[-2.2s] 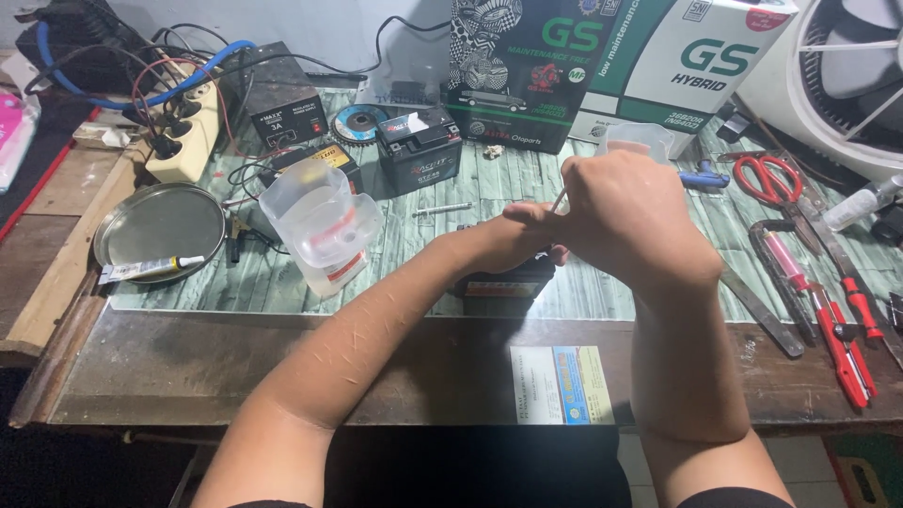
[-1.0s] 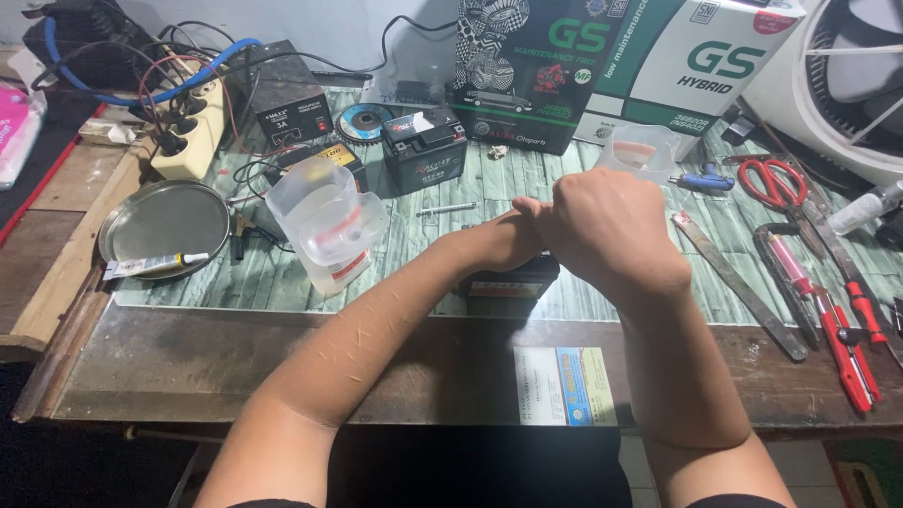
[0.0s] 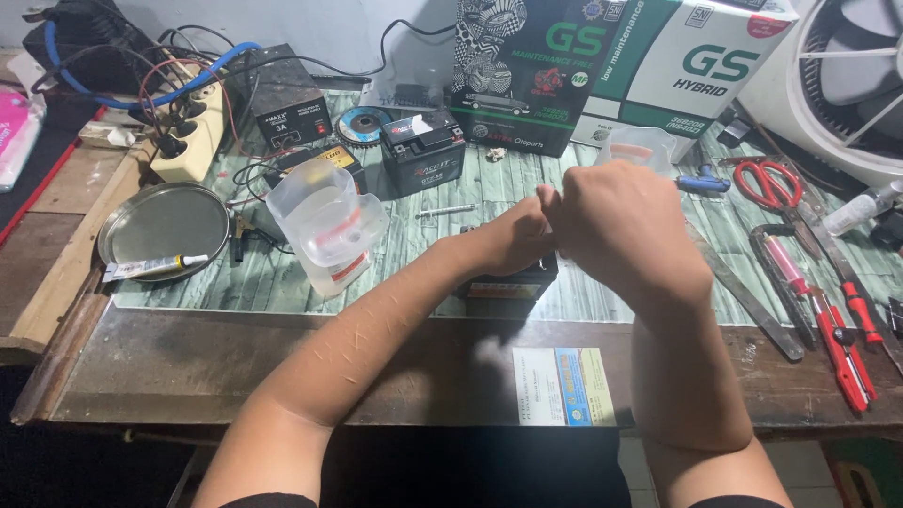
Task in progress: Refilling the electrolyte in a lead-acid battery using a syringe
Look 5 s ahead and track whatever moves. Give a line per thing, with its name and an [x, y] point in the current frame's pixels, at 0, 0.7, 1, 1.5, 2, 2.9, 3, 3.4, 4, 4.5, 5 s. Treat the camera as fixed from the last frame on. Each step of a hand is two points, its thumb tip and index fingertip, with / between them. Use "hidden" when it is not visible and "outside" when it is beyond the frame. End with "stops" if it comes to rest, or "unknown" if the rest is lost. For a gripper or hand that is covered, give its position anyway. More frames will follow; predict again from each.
thin clear syringe with white plunger: hidden [479, 154] [381, 112] [332, 134] [305, 141] [307, 176] [310, 179] [315, 180] [315, 182] [312, 177] [311, 172]
left hand: [580, 235]/[574, 251] [316, 55]/[325, 46] [352, 87]/[313, 88] [316, 128]/[308, 119] [298, 131]/[292, 138] [310, 148]/[305, 146] [305, 151]/[309, 146] [309, 153]/[312, 151] [306, 146]/[312, 145] [296, 135]/[296, 82] [292, 140]/[290, 84]
right hand: [553, 202]/[585, 224] [470, 132]/[507, 141] [375, 96]/[415, 99] [338, 141]/[344, 145] [296, 149]/[307, 137] [296, 161]/[307, 161] [295, 161]/[308, 164] [302, 164]/[322, 165] [305, 170]/[333, 169] [304, 178]/[326, 176] [306, 183]/[322, 179]

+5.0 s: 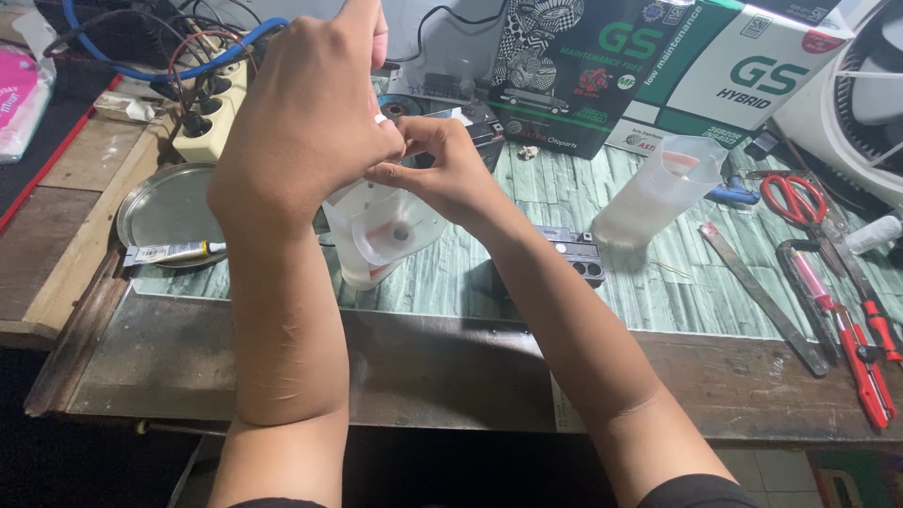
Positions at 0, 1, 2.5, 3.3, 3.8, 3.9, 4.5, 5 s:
thin clear syringe with white plunger: [374, 164] [377, 160] [572, 112] [705, 197] [673, 201] [670, 202] [643, 225] hidden
left hand: [360, 129]/[370, 68] [373, 122]/[378, 57] [618, 134]/[646, 32] [629, 152]/[715, 117] [608, 162]/[703, 132] [612, 159]/[705, 131] [658, 215]/[725, 179] [713, 257]/[749, 160]
right hand: [364, 174]/[380, 170] [362, 184]/[374, 179] [545, 125]/[563, 119] [688, 206]/[698, 197] [650, 209]/[662, 201] [648, 210]/[660, 203] [624, 226]/[625, 225] [630, 242]/[595, 213]

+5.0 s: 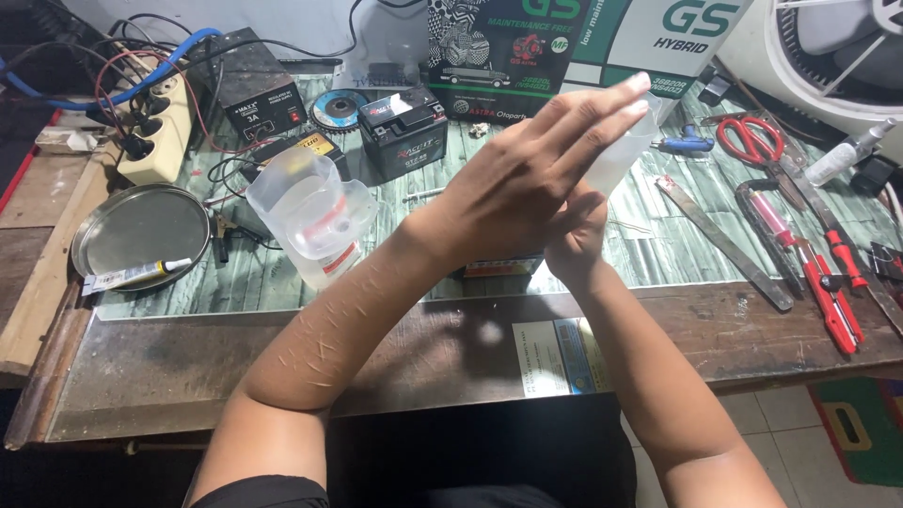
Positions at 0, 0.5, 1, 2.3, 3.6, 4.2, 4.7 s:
left hand: [615, 206]/[643, 105] [593, 168]/[605, 171] [578, 165]/[587, 177] [572, 165]/[595, 172] [592, 206]/[606, 170] [586, 204]/[600, 170] [593, 214]/[593, 175]
right hand: [560, 204]/[530, 179] [547, 195]/[551, 190] [558, 203]/[560, 200] [588, 262]/[586, 263] [598, 273]/[592, 277] [600, 278]/[591, 281] [605, 279]/[594, 283]

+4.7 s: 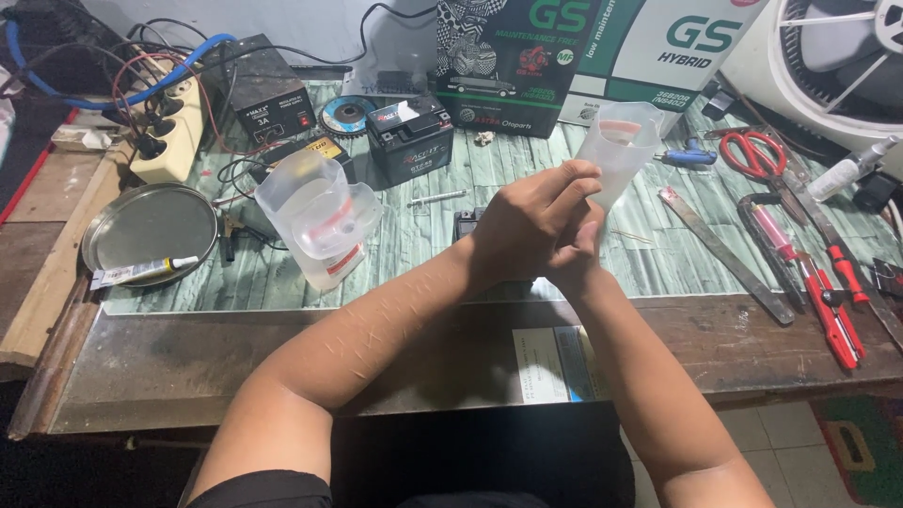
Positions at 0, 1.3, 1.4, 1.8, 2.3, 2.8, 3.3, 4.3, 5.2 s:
thin clear syringe with white plunger: hidden [567, 207] [566, 214] [617, 185] [309, 101] [320, 120] [312, 151] [316, 160] [317, 168]
left hand: [597, 226]/[597, 187] [564, 161]/[580, 121] [517, 109]/[536, 76] [340, 22]/outside [336, 87]/[297, 18] [303, 102]/[317, 83] [290, 115]/[313, 87] [290, 118]/[310, 86] [274, 127]/[299, 82]
right hand: [608, 290]/[597, 294] [560, 204]/[542, 203] [568, 204]/[544, 214] [649, 166]/[612, 167] [309, 103]/[308, 118] [331, 137]/[325, 142] [304, 145]/[304, 127] [301, 152]/[312, 145] [308, 161]/[334, 161]

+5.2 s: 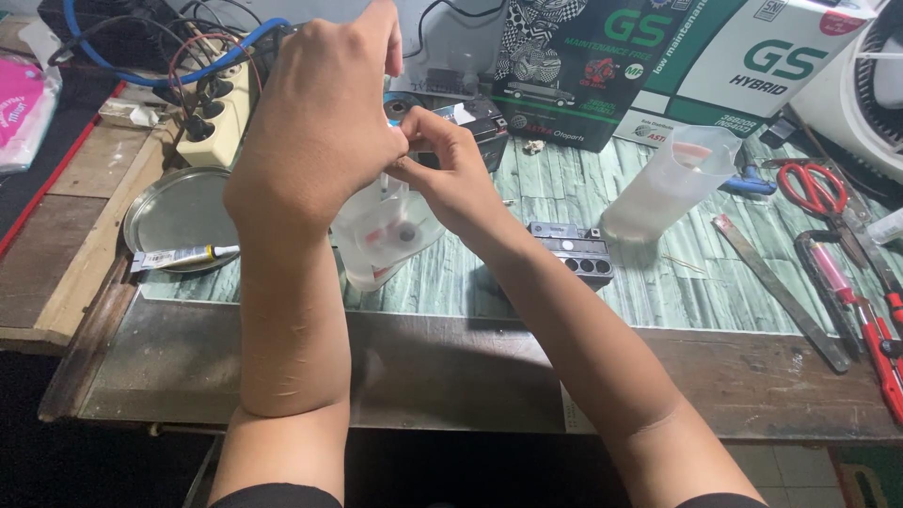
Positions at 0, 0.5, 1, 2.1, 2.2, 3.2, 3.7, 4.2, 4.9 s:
thin clear syringe with white plunger: [388, 167] [383, 170] [382, 149] [391, 141] [395, 137] [540, 97] [539, 107] [589, 143] [727, 238]
left hand: [352, 121]/[385, 76] [364, 117]/[381, 56] [374, 113]/[374, 43] [403, 79]/[365, 18] [415, 65]/[377, 10] [587, 62]/[601, 26] [592, 71]/[596, 58] [653, 155]/[658, 132] [724, 264]/[772, 132]
right hand: [378, 158]/[404, 160] [376, 162]/[396, 166] [375, 162]/[376, 156] [380, 157]/[388, 153] [388, 148]/[393, 144] outside unknown

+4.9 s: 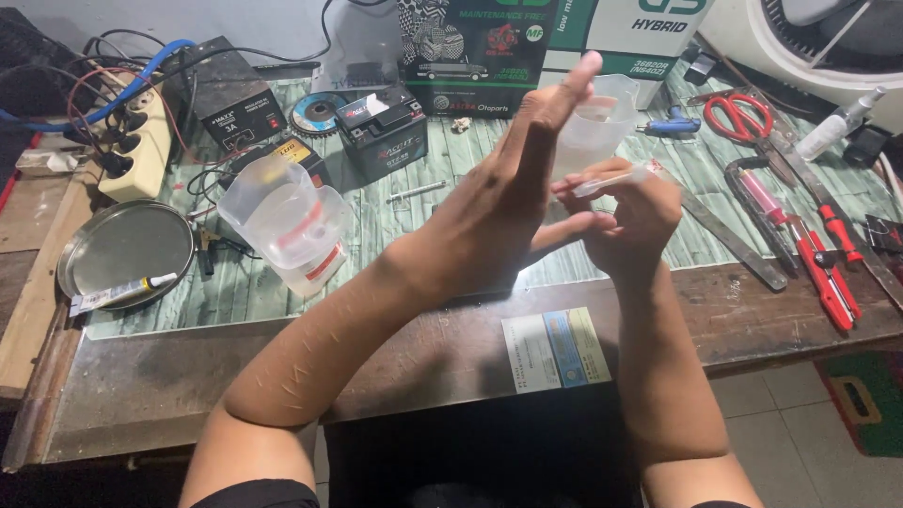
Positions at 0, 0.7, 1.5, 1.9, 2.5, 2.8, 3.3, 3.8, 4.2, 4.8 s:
thin clear syringe with white plunger: [610, 182] [614, 154] [556, 173] hidden hidden hidden hidden hidden hidden hidden
left hand: [601, 207]/[581, 74] [495, 161]/[488, 58] [551, 174]/[557, 62] [562, 183]/[607, 114] [573, 195]/[587, 107] [570, 186]/[584, 106] [567, 187]/[574, 117] [565, 187]/[570, 119] [570, 184]/[580, 111] [566, 187]/[576, 118]
right hand: [576, 188]/[578, 185] [587, 167]/[584, 162] [535, 198]/[533, 193] [553, 175]/[550, 166] [552, 186]/[538, 182] [567, 181]/[527, 191] [566, 182]/[533, 195] stops

